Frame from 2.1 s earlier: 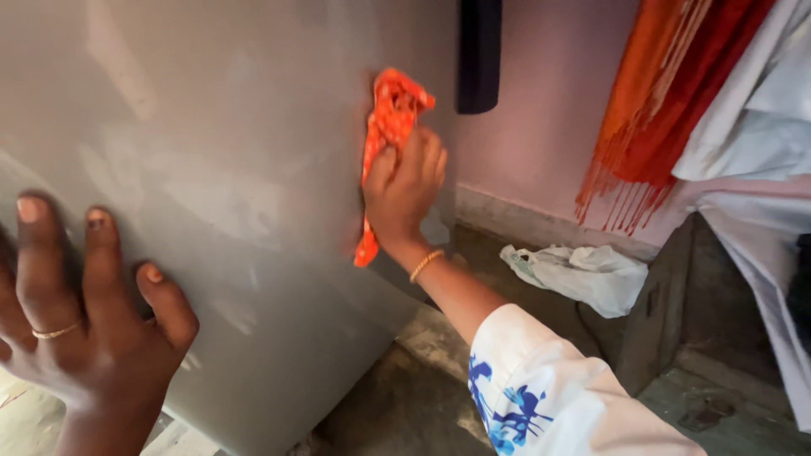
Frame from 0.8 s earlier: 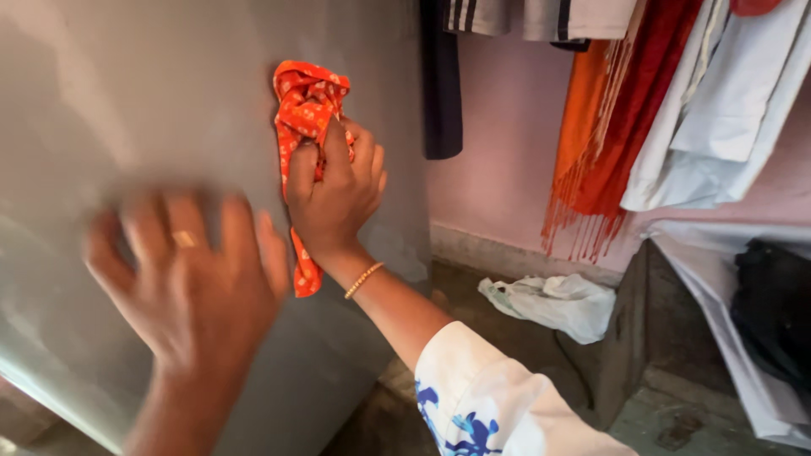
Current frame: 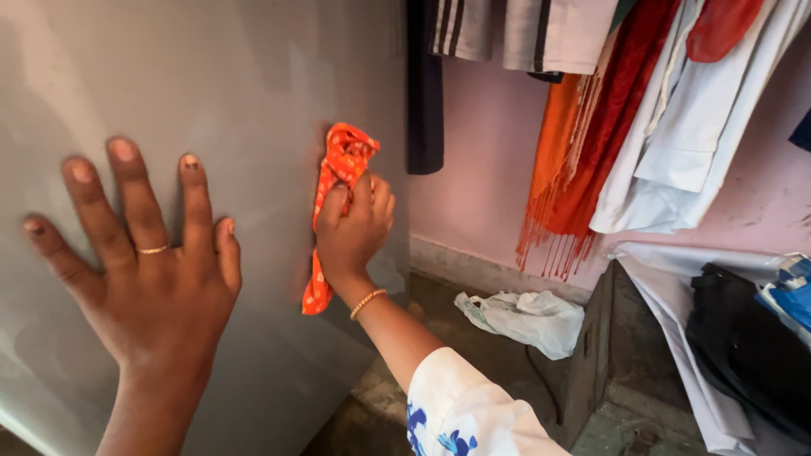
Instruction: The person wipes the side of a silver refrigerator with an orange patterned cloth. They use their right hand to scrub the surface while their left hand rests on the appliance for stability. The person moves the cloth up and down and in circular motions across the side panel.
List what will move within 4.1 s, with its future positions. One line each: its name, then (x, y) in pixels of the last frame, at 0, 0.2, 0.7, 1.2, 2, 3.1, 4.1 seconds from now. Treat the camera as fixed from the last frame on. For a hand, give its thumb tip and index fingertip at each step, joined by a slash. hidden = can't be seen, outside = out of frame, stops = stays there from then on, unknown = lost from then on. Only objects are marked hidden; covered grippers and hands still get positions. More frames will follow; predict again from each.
orange patterned cloth: (343, 167) (350, 177) (363, 190) (337, 147) (335, 147) (416, 261) (376, 234)
left hand: (226, 227)/(186, 161) (225, 228)/(187, 165) (217, 224)/(178, 163) (237, 216)/(202, 161) (241, 224)/(206, 173) (250, 227)/(221, 171) (239, 224)/(205, 172)
right hand: (340, 186)/(349, 172) (348, 198)/(354, 182) (358, 208)/(365, 202) (341, 176)/(351, 152) (337, 171)/(350, 149) (428, 233)/(422, 238) (377, 253)/(385, 235)

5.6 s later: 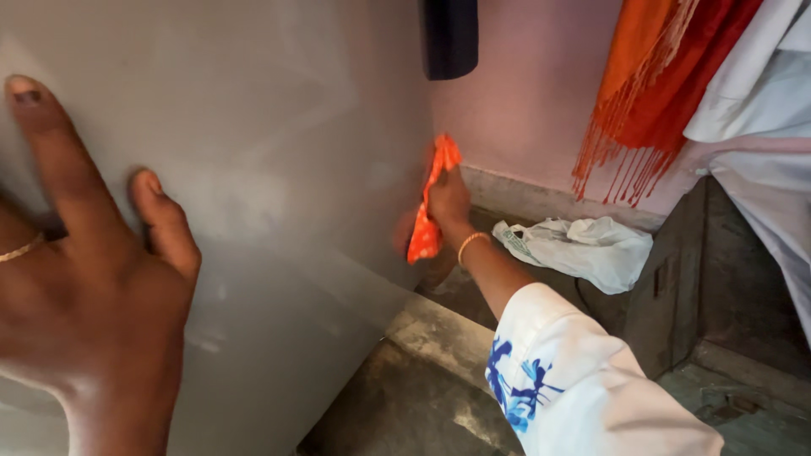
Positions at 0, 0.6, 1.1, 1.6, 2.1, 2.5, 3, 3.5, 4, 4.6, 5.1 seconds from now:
orange patterned cloth: (432, 193) (360, 340) (279, 410) (358, 318) (167, 84) (188, 41) (405, 89) (420, 225) outside (260, 213) (191, 6)
left hand: (123, 222)/(26, 137) (34, 177)/outside (16, 165)/outside (40, 167)/outside (67, 187)/outside (67, 188)/outside (58, 174)/outside (70, 201)/outside (53, 226)/outside outside outside
right hand: (440, 170)/(445, 137) (366, 315)/(362, 323) (293, 377)/(279, 384) (372, 279)/(368, 275) (170, 133)/(235, 25) (214, 70)/outside (417, 94)/(431, 56) (433, 164)/(432, 158) outside (294, 246)/(246, 206) (234, 77)/outside

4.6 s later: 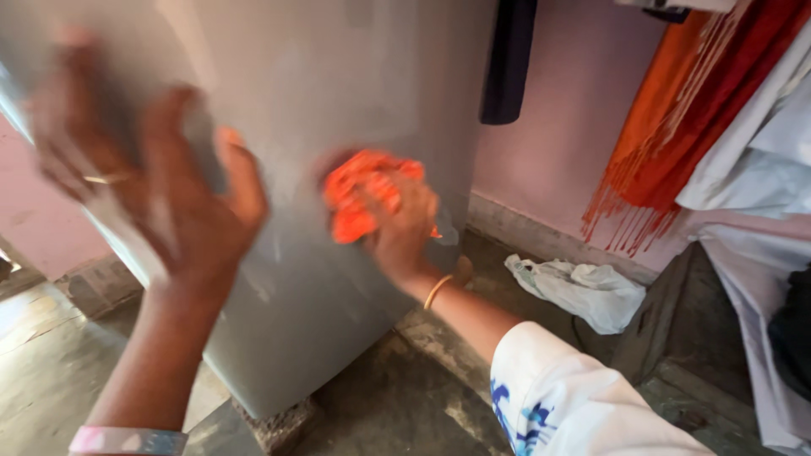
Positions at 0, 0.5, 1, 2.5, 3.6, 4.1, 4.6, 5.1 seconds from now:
orange patterned cloth: (361, 190) (369, 55) (285, 192) outside (431, 47) (428, 42) (256, 19) (241, 22)
left hand: (217, 147)/(184, 106) (162, 143)/(87, 61) (147, 160)/(106, 89) (105, 150)/(13, 103) (148, 163)/(98, 119) (148, 159)/(105, 120) (156, 154)/(137, 124) (179, 153)/(163, 114)
right hand: (375, 218)/(358, 182) (377, 98)/(381, 25) (244, 237)/(197, 215) (347, 13)/outside (437, 69)/(454, 20) (425, 64)/(445, 19) (265, 62)/outside (272, 70)/outside

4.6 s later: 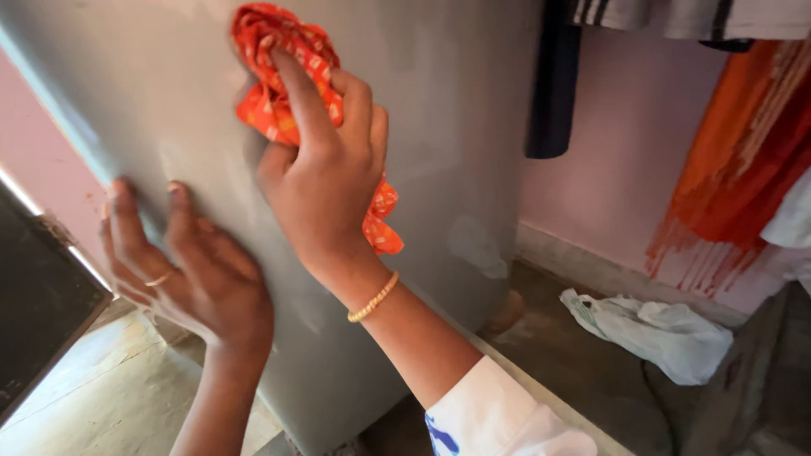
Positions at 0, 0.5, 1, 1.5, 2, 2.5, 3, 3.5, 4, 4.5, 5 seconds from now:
orange patterned cloth: (289, 95) (276, 99) (357, 64) (345, 95) (272, 131) (329, 133) (355, 134) (325, 145) (266, 198) (285, 172) (335, 107)
left hand: (205, 223)/(190, 196) (225, 220)/(211, 187) (220, 215)/(207, 186) (220, 219)/(206, 189) (215, 227)/(203, 197) (213, 227)/(193, 203) (212, 232)/(192, 209) (209, 235)/(191, 209) (220, 234)/(195, 212) (219, 235)/(200, 211) (217, 232)/(203, 211)
right hand: (300, 131)/(284, 61) (308, 137)/(278, 69) (359, 87)/(366, 31) (350, 119)/(355, 65) (287, 169)/(271, 106) (337, 159)/(332, 103) (363, 157)/(364, 107) (320, 188)/(320, 122) (227, 229)/(215, 192) (256, 196)/(244, 157) (323, 128)/(323, 83)

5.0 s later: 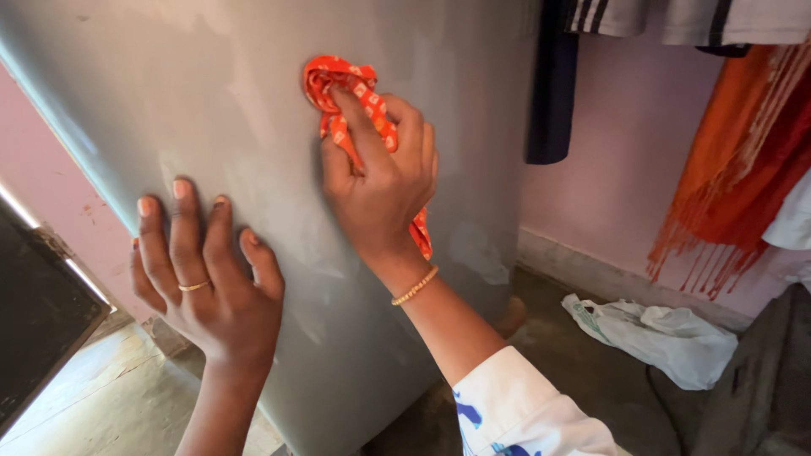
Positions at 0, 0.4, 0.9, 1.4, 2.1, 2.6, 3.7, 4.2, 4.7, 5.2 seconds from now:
orange patterned cloth: (348, 111) (344, 117) (272, 182) (333, 95) (466, 158) (339, 172) (319, 261) (353, 156) (273, 212) (334, 161)
left hand: (232, 233)/(219, 212) (230, 235)/(217, 214) (232, 229)/(208, 211) (229, 233)/(211, 216) (230, 232)/(216, 212) (227, 236)/(215, 214) (234, 240)/(217, 213) (240, 245)/(222, 215) (241, 251)/(226, 222) (254, 248)/(232, 226)
right hand: (336, 132)/(338, 89) (336, 140)/(337, 94) (239, 213)/(235, 163) (329, 134)/(327, 80) (459, 149)/(476, 130) (329, 200)/(327, 158) (301, 285)/(284, 261) (346, 182)/(343, 147) (236, 257)/(234, 206) (332, 186)/(324, 152)

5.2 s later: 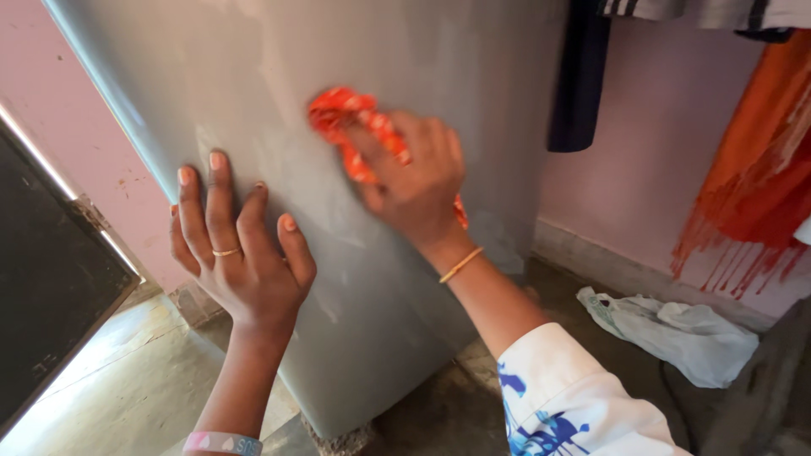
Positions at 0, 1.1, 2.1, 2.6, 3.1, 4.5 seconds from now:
orange patterned cloth: (359, 130) (511, 163) (424, 106) (479, 155) (433, 201) (402, 89)
right hand: (356, 156)/(350, 120) (508, 156)/(521, 136) (417, 125)/(434, 92) (469, 177)/(481, 144) (426, 227)/(426, 189) (398, 101)/(405, 69)

